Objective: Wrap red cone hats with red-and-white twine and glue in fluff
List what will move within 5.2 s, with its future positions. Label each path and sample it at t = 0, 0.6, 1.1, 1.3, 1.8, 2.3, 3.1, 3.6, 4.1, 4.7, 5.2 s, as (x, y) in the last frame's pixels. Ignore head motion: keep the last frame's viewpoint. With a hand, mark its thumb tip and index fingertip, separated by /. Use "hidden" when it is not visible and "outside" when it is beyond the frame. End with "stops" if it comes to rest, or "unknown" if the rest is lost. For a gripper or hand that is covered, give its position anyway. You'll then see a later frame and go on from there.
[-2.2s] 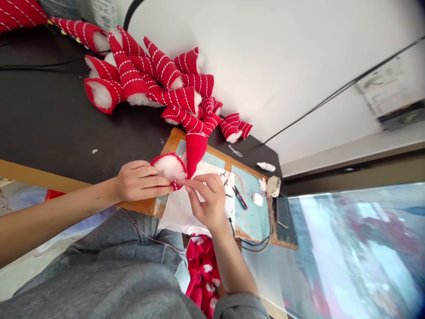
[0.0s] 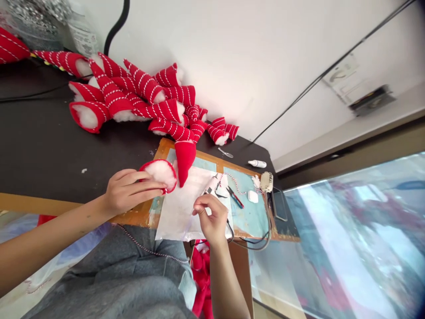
twine-wrapped red cone hat: (159, 175) (163, 206) (175, 205) (175, 202) (170, 201) (173, 208) (177, 215) (172, 220) stops
white hot glue gun: (213, 188) (213, 188) (213, 188) (213, 188) (213, 188) (213, 191) (208, 221) (204, 224) (207, 222) (203, 223) (202, 224)
left hand: (154, 185)/(163, 191) (163, 168)/(155, 164) (156, 182)/(153, 184) (157, 181)/(152, 185) (160, 181)/(155, 181) (169, 180)/(166, 181) (178, 185)/(173, 187) stops
right hand: (196, 202)/(193, 211) (162, 195)/(180, 168) (181, 189)/(181, 177) (183, 185)/(181, 177) (173, 194)/(194, 171) (213, 204)/(214, 193) (197, 227)/(198, 231) (192, 231)/(194, 232) (194, 226)/(197, 230) (193, 228)/(195, 232) (191, 228)/(193, 230)

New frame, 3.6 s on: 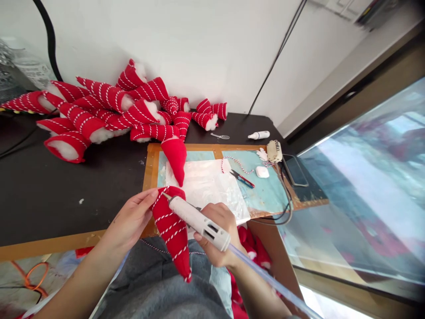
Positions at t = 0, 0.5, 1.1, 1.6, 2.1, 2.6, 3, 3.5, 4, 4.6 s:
twine-wrapped red cone hat: (171, 227) (172, 223) (171, 222) (170, 224) (173, 222) (171, 229) (169, 232) (171, 230) (171, 208) (174, 178)
white hot glue gun: (201, 223) (203, 220) (200, 222) (199, 223) (200, 225) (197, 229) (195, 233) (195, 231) (216, 178) (218, 180)
left hand: (163, 190)/(166, 191) (164, 190)/(164, 193) (161, 191)/(164, 190) (162, 192)/(164, 191) (162, 192)/(161, 192) (162, 192)/(160, 196) (162, 193)/(162, 197) (161, 193)/(163, 197) (157, 184)/(152, 191) (162, 188)/(162, 185)
right hand: (190, 233)/(198, 232) (193, 228)/(200, 229) (193, 229)/(199, 231) (191, 230)/(197, 230) (194, 230)/(197, 229) (194, 236)/(196, 230) (194, 237)/(194, 230) (195, 234)/(195, 227) (226, 188)/(219, 182) (162, 200)/(181, 159)

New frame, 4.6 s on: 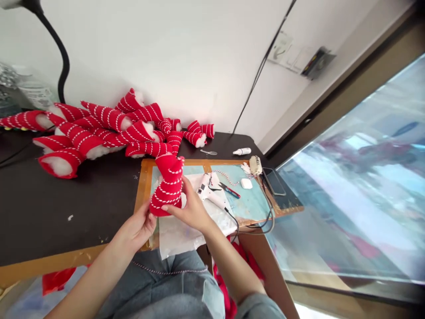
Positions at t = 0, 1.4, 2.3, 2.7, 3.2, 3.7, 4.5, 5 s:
twine-wrapped red cone hat: (169, 190) (143, 196) (137, 192) (147, 193) (148, 193) (150, 194) (160, 196) (161, 199)
left hand: (157, 201)/(157, 198) (146, 182)/(152, 182) (136, 171)/(142, 172) (140, 175)/(147, 170) (145, 188)/(147, 189) (142, 191)/(143, 193) (149, 194)/(152, 195) (152, 196)/(160, 193)
right hand: (158, 209)/(175, 172) (161, 206)/(152, 210) (155, 212)/(141, 202) (146, 184)/(160, 165) (141, 179)/(156, 164) (146, 181)/(158, 164) (163, 175)/(155, 167) (166, 167)/(158, 174)

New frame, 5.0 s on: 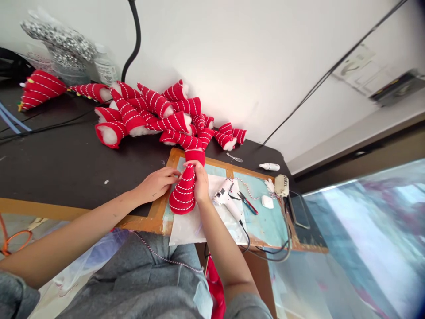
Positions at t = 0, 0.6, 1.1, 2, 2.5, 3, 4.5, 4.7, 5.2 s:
twine-wrapped red cone hat: (183, 191) (176, 174) (163, 159) (164, 164) (170, 166) (166, 170) (161, 170) (160, 170) (163, 175)
left hand: (175, 185)/(182, 184) (174, 165)/(180, 167) (154, 150)/(170, 154) (161, 155)/(169, 155) (163, 161)/(173, 161) (169, 165)/(169, 162) (170, 161)/(168, 159) (169, 161)/(168, 156) (162, 158)/(170, 156)
right hand: (198, 161)/(186, 166) (209, 159)/(197, 159) (167, 176)/(182, 159) (167, 177)/(169, 162) (179, 178)/(164, 167) (186, 176)/(171, 165) (175, 187)/(158, 177) (176, 186)/(160, 180) (174, 176)/(173, 167)

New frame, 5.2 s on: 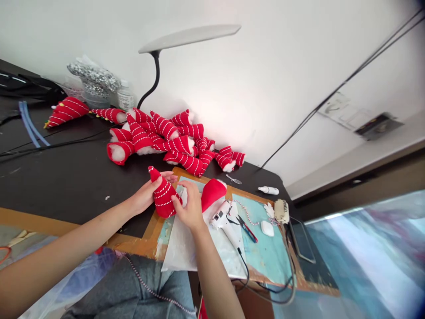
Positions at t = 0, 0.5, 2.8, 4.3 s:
twine-wrapped red cone hat: (163, 193) (161, 193) (178, 120) (178, 120)
plain red cone hat: (212, 192) (212, 192) (201, 195) (175, 211)
white hot glue gun: (224, 221) (224, 221) (224, 221) (212, 227)
left hand: (165, 177)/(172, 175) (164, 173)/(169, 180) (210, 196)/(206, 187) (192, 194)/(189, 196)
right hand: (174, 195)/(174, 186) (167, 197)/(164, 188) (231, 249)/(227, 254) (199, 231)/(199, 234)

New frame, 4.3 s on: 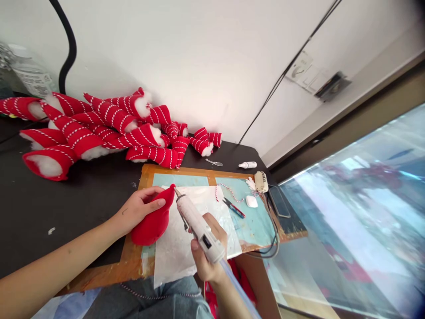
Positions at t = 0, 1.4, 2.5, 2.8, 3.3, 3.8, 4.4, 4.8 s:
plain red cone hat: (153, 220) (153, 219) (145, 193) (146, 193) (153, 217) outside outside outside
white hot glue gun: (199, 229) (202, 228) (191, 238) (194, 232) (208, 200) (214, 212) stops
long red-and-white twine: (159, 298) (159, 298) (159, 298) (159, 298) (159, 298) (168, 303) (178, 309) outside
left hand: (168, 198)/(167, 198) (169, 199)/(166, 197) (158, 191)/(153, 190) (157, 192)/(154, 190) (163, 219)/(157, 196) outside/(197, 315) (173, 317)/outside outside
right hand: (185, 239)/(186, 240) (194, 237)/(195, 239) (185, 247)/(189, 251) (189, 240)/(192, 244) (211, 212)/(210, 203) outside/(218, 286) outside outside/(198, 312)

